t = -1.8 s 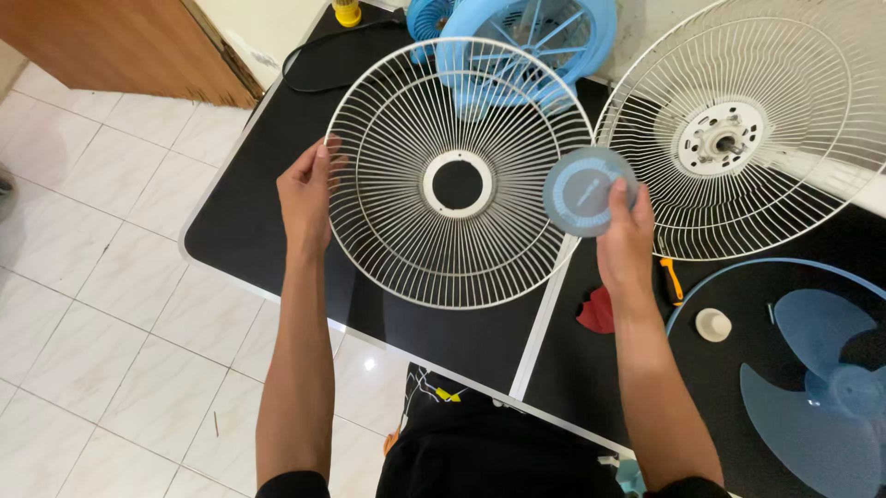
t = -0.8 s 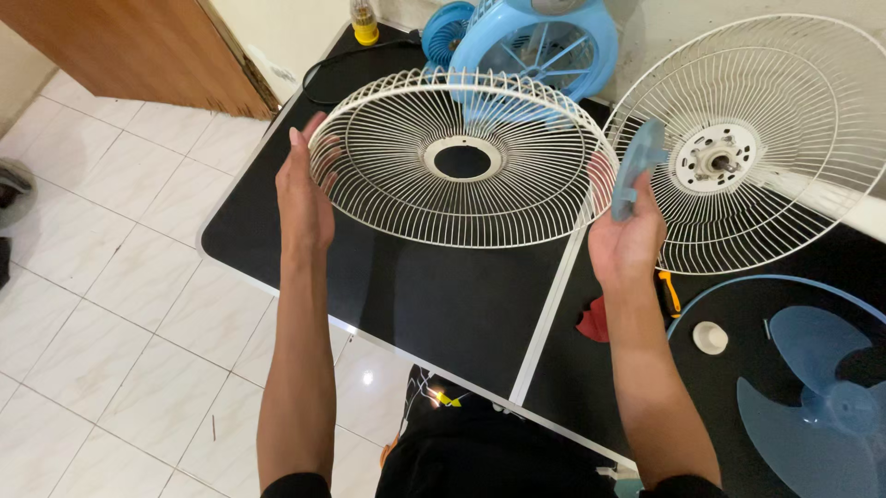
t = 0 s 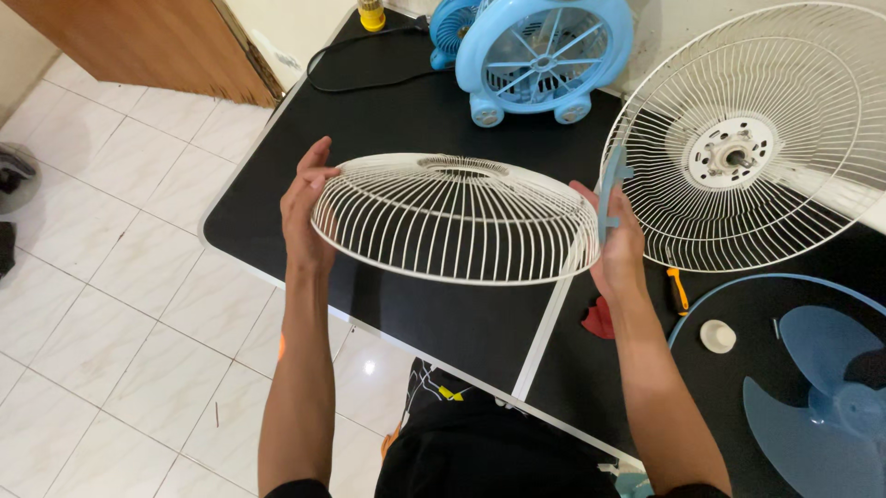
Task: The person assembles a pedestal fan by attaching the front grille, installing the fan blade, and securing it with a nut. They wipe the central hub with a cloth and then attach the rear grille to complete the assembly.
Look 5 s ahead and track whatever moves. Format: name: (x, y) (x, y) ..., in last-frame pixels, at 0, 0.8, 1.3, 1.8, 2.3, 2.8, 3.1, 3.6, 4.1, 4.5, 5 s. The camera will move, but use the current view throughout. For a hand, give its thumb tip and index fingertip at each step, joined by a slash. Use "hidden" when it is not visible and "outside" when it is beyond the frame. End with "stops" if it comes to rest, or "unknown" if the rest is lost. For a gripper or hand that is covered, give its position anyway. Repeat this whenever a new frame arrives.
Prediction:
white wire front grille: (458, 214) (467, 242) (476, 239) (479, 230) stops
round blue logo cap: (611, 191) (594, 239) (581, 264) (558, 253) (555, 248) (532, 218) (491, 213) (488, 217) stops
left hand: (317, 178)/(339, 171) (373, 210)/(361, 187) (384, 204)/(379, 185) (382, 206)/(377, 191) (389, 206)/(381, 187) (448, 198)/(450, 186) (463, 198)/(470, 190) (463, 226)/(466, 207) (470, 242)/(467, 221) (469, 236)/(464, 209) (459, 211)/(456, 197)
right hand: (622, 189)/(601, 171) (606, 224)/(585, 201) (597, 250)/(586, 226) (582, 243)/(579, 222) (580, 240)/(574, 227) (545, 208)/(555, 207) (508, 220)/(507, 204) (488, 249)/(483, 213) (484, 250)/(491, 208) (486, 258)/(490, 205) (494, 236)/(491, 202)

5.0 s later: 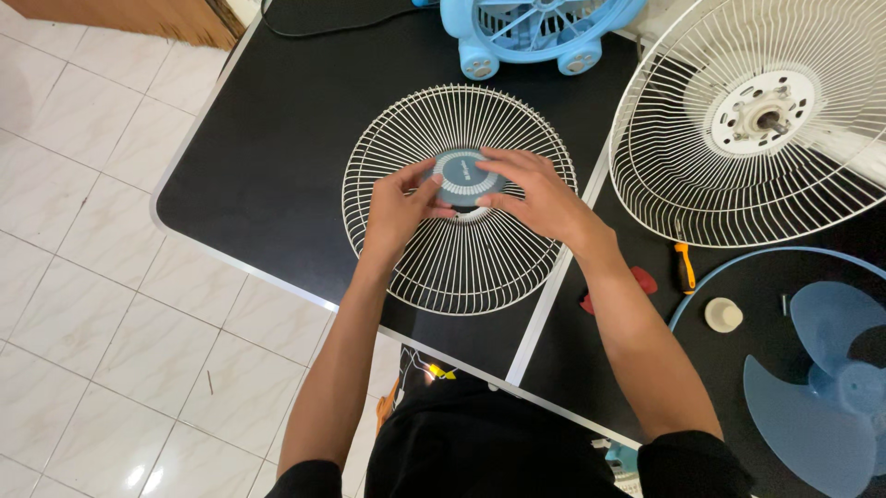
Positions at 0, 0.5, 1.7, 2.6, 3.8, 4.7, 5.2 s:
left hand: (440, 177)/(436, 159) (434, 177)/(427, 160) (445, 189)/(434, 157) (455, 207)/(443, 161) (466, 216)/(443, 168) (474, 224)/(444, 167) (472, 221)/(442, 166)
right hand: (479, 205)/(475, 165) (478, 208)/(473, 170) (477, 212)/(470, 176) (472, 213)/(463, 175) (459, 201)/(468, 161) (484, 178)/(483, 149) (477, 195)/(475, 160)

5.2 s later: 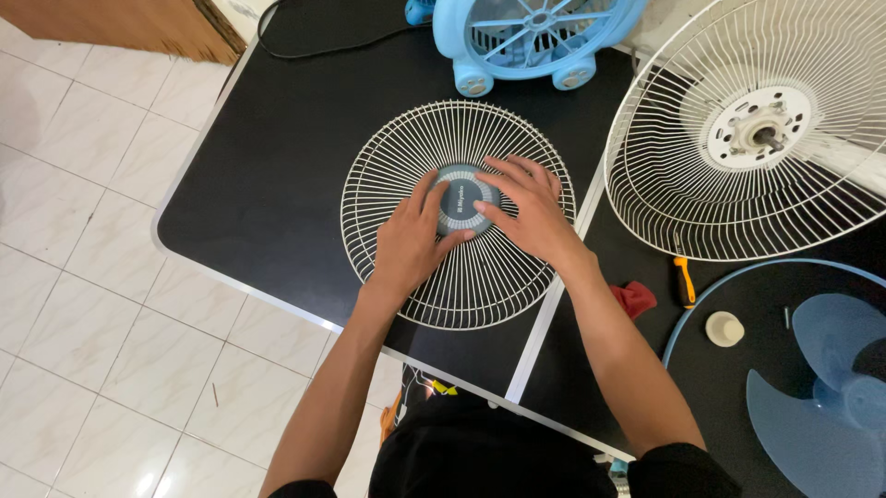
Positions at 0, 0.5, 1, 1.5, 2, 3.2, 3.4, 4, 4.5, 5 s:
round blue logo cap: (464, 199) (461, 198) (462, 196) (462, 198) (462, 198) (460, 198) (461, 198) (463, 199) (444, 199) (444, 199)
left hand: (474, 237)/(444, 184) (446, 217)/(434, 181) (435, 206)/(428, 178) (436, 208)/(430, 180) (432, 205)/(431, 179) (437, 212)/(433, 185) (450, 216)/(442, 182) (487, 230)/(458, 183) (436, 229)/(405, 197) (428, 259)/(373, 230)
right hand: (478, 212)/(477, 178) (474, 235)/(474, 187) (449, 246)/(462, 176) (443, 227)/(478, 173) (441, 238)/(480, 178) (470, 244)/(467, 187) (480, 239)/(466, 191) (522, 200)/(517, 173) (547, 181)/(555, 152) (538, 190)/(549, 162)

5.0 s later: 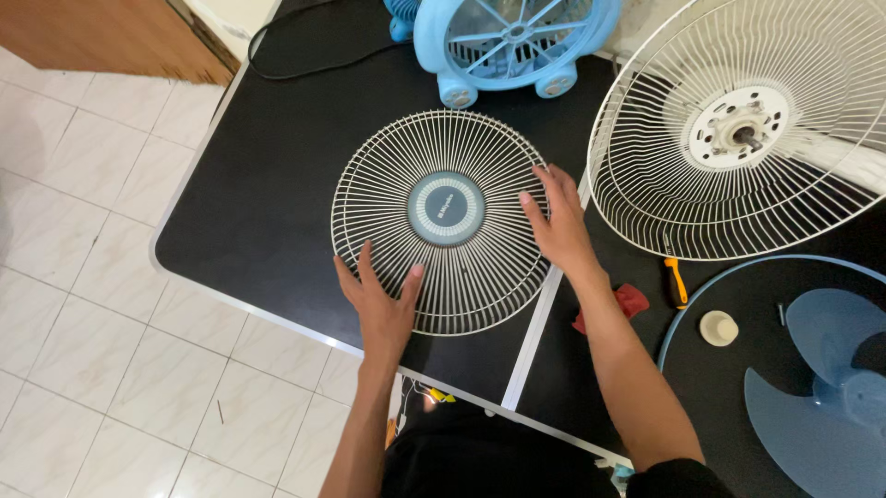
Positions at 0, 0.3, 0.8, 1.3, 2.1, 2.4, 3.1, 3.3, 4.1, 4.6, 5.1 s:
white wire front grille: (444, 221) (423, 220) (402, 210) stops
blue three-wing fan blade: (856, 400) (856, 400) (856, 400) (856, 400) (856, 400) (856, 400) (856, 400) (856, 400) (856, 406) (856, 409) (830, 405)
left hand: (420, 269)/(365, 244) (391, 245)/(335, 219) (362, 224)/(322, 196) (488, 240)/(483, 235) (744, 374)/(731, 369) (742, 364)/(734, 354) (746, 374)/(752, 363) (771, 392)/(785, 379) outside outside outside
right hand: (524, 196)/(534, 168) (509, 212)/(521, 182) (490, 233)/(501, 201) (575, 257)/(583, 229) (775, 372)/(789, 355) (788, 377)/(797, 366) (828, 412)/(855, 407) (864, 427)/outside (864, 439)/outside (878, 446)/outside (843, 443)/outside

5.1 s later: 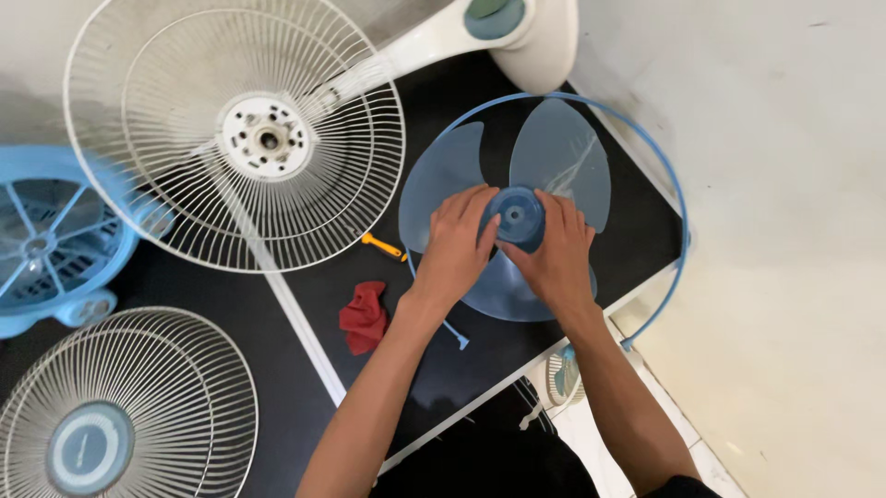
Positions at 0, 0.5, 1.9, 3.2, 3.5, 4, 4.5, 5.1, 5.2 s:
blue three-wing fan blade: (514, 217) (417, 229) (299, 206) (252, 140) (250, 138) (251, 142) stops
left hand: (497, 219)/(495, 189) (350, 253)/(339, 229) (183, 265)/(137, 243) (168, 221)/(106, 195) (169, 218)/(110, 193) (176, 217)/(114, 191) (184, 213)/(105, 184) (190, 212)/(91, 180) (192, 214)/(94, 181)
right hand: (501, 248)/(537, 193) (410, 267)/(422, 201) (304, 248)/(282, 177) (257, 180)/(229, 106) (255, 179)/(229, 105) (252, 180)/(221, 106) (248, 186)/(226, 108) (236, 190)/(250, 110) (242, 192)/(242, 108)

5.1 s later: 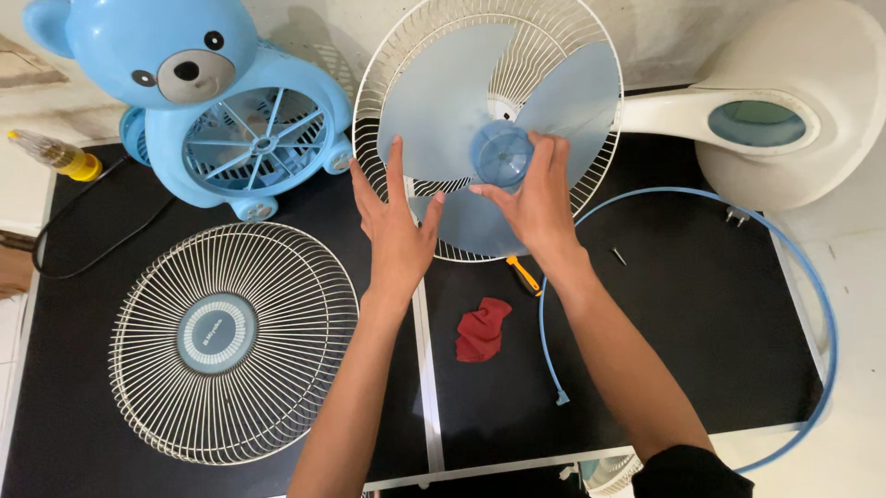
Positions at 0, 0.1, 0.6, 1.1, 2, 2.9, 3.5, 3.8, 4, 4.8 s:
left hand: (442, 198)/(393, 141) (442, 199)/(393, 142) (442, 201)/(389, 141) (434, 200)/(380, 145) (433, 201)/(387, 148) (421, 191)/(376, 146) (423, 188)/(366, 140) (385, 177)/(347, 142) (370, 183)/(348, 134) (371, 194)/(349, 134)
right hand: (474, 190)/(535, 131) (479, 194)/(530, 127) (480, 190)/(534, 132) (490, 193)/(519, 128) (487, 183)/(536, 126) (489, 173)/(539, 138) (494, 191)/(504, 125) (487, 189)/(509, 125) (491, 192)/(505, 125) (478, 175)/(520, 121)

